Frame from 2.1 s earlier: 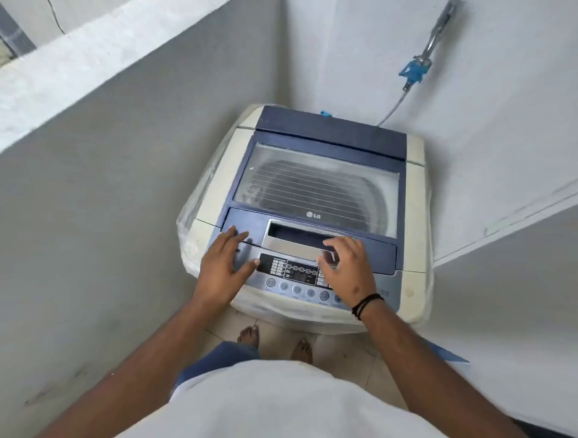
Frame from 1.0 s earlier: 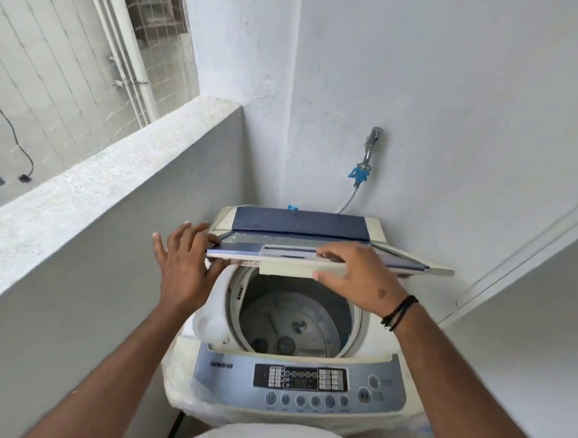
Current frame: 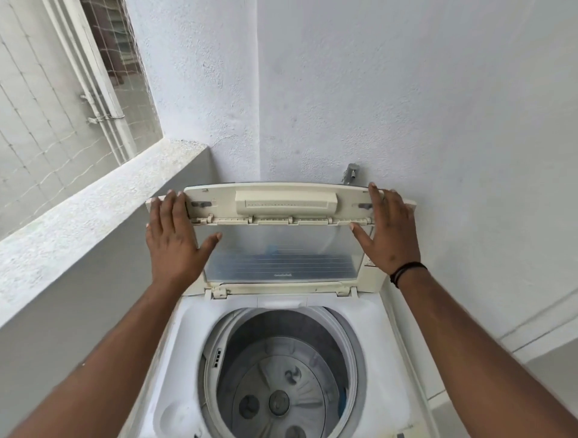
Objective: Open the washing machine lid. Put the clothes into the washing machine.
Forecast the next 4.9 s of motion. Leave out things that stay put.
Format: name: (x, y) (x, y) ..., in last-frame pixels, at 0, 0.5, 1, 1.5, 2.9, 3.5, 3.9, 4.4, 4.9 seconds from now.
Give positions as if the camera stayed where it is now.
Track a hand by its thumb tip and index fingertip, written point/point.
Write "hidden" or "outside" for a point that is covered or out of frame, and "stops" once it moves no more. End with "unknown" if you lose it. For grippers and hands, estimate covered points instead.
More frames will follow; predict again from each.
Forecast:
left hand: (218, 233)/(177, 196) (223, 219)/(189, 179) (239, 264)/(208, 230) (240, 290)/(222, 265) outside outside unknown
right hand: (355, 223)/(375, 187) (345, 205)/(363, 174) (346, 245)/(368, 215) (344, 279)/(363, 247) outside unknown

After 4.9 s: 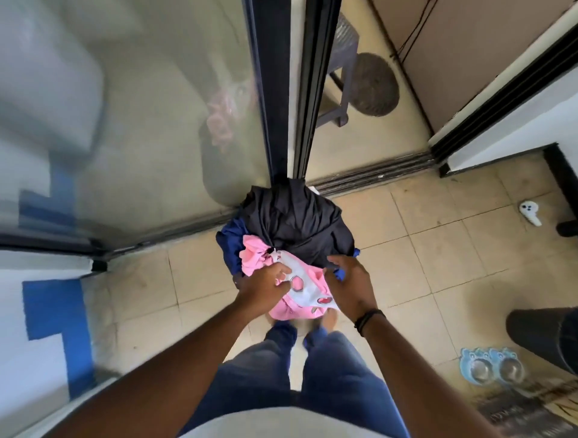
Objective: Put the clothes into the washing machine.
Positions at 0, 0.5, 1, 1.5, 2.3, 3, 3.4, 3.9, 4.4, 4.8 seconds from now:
black garment: (296, 221) (293, 218) (284, 244) (284, 241) (290, 256) (300, 291) (310, 311) (324, 330) (297, 315) (297, 327)
left hand: (292, 283)/(291, 276) (298, 271)/(298, 268) (280, 239)/(270, 241) (312, 268)/(311, 269) (279, 246)/(279, 250) (273, 269)/(280, 279) (293, 272)/(294, 271) (343, 326)/(339, 323) (277, 300)/(283, 308) (272, 355)/(275, 355)
right hand: (328, 275)/(328, 261) (320, 225)/(337, 220) (298, 291)/(296, 301) (280, 234)/(290, 212) (289, 285)/(291, 290) (291, 255)/(292, 257) (302, 318)/(310, 319) (306, 288)/(305, 277) (293, 304)/(312, 316) (314, 311)/(314, 300)

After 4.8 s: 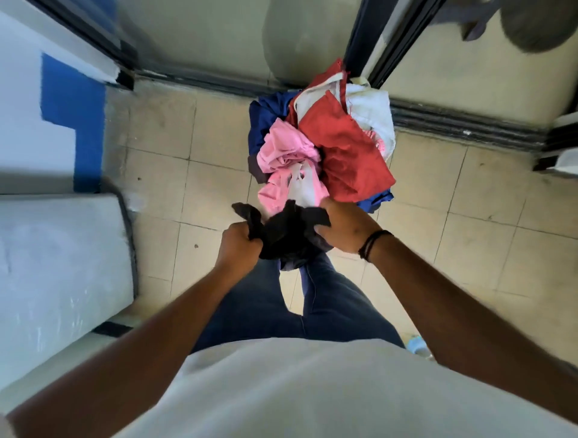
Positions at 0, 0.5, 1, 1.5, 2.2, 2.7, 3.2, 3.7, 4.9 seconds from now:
black garment: (289, 233) (248, 263) (158, 306) (113, 248) (95, 356) (132, 278) (12, 341) (35, 251) outside
left hand: (251, 244)/(254, 245) (250, 260)/(258, 247) (216, 289)/(215, 263) (54, 338)/(45, 347) (131, 311)/(118, 326) (39, 314)/(19, 353) (116, 356)/(96, 313) outside outside
right hand: (315, 227)/(321, 217) (271, 262)/(251, 219) (43, 385)/(40, 377) (239, 298)/(244, 276) outside/(20, 351) (228, 277)/(237, 259) (28, 320)/outside (171, 318)/(197, 201) outside

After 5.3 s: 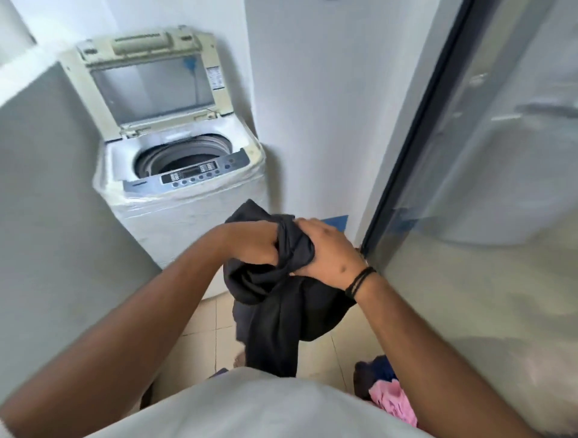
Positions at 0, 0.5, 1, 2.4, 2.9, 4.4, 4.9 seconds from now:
black garment: (280, 284) (209, 182) (186, 107) (162, 92) (183, 150) (204, 211) (201, 204)
left hand: (282, 256)/(275, 260) (216, 184)/(194, 135) (179, 104)/(141, 84) (167, 97)/(133, 72) (183, 157)/(170, 154) (194, 215)/(197, 214) (199, 206)/(197, 206)
right hand: (285, 271)/(285, 225) (200, 171)/(200, 122) (200, 164)/(232, 125) (179, 86)/(171, 71) (204, 146)/(195, 143) (213, 219)/(208, 213) (209, 206)/(200, 196)

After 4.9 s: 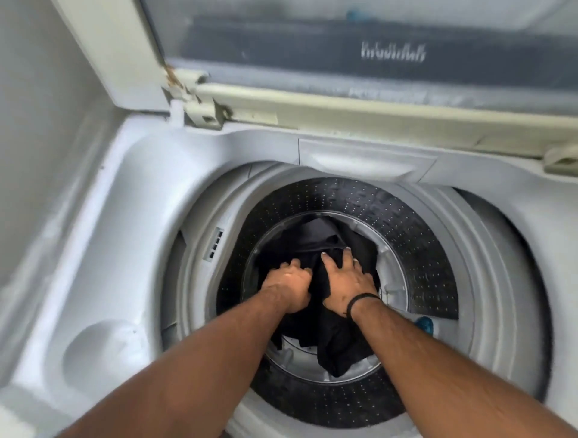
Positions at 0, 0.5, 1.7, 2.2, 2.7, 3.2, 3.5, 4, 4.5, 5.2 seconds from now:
black garment: (316, 280) (316, 325) (316, 325) hidden hidden hidden hidden hidden hidden hidden
left hand: (308, 294)/(306, 274) (301, 397)/(302, 387) unknown
right hand: (328, 300)/(325, 253) (381, 366)/(376, 345) unknown

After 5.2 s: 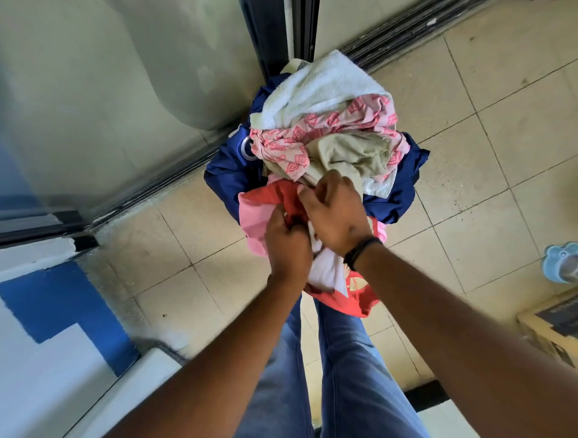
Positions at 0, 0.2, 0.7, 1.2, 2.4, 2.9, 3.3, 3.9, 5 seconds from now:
red cloth with leaf print: (312, 244) (324, 247) (315, 276) (310, 306) (314, 333) (268, 354) (274, 354) hidden outside
left hand: (299, 224)/(307, 211) (323, 259)/(321, 236) (289, 240)/(298, 237) (340, 227)/(328, 239) (314, 363)/(297, 320) outside outside unknown
right hand: (299, 186)/(316, 195) (276, 214)/(296, 203) (324, 237)/(328, 246) (321, 252)/(320, 261) unknown

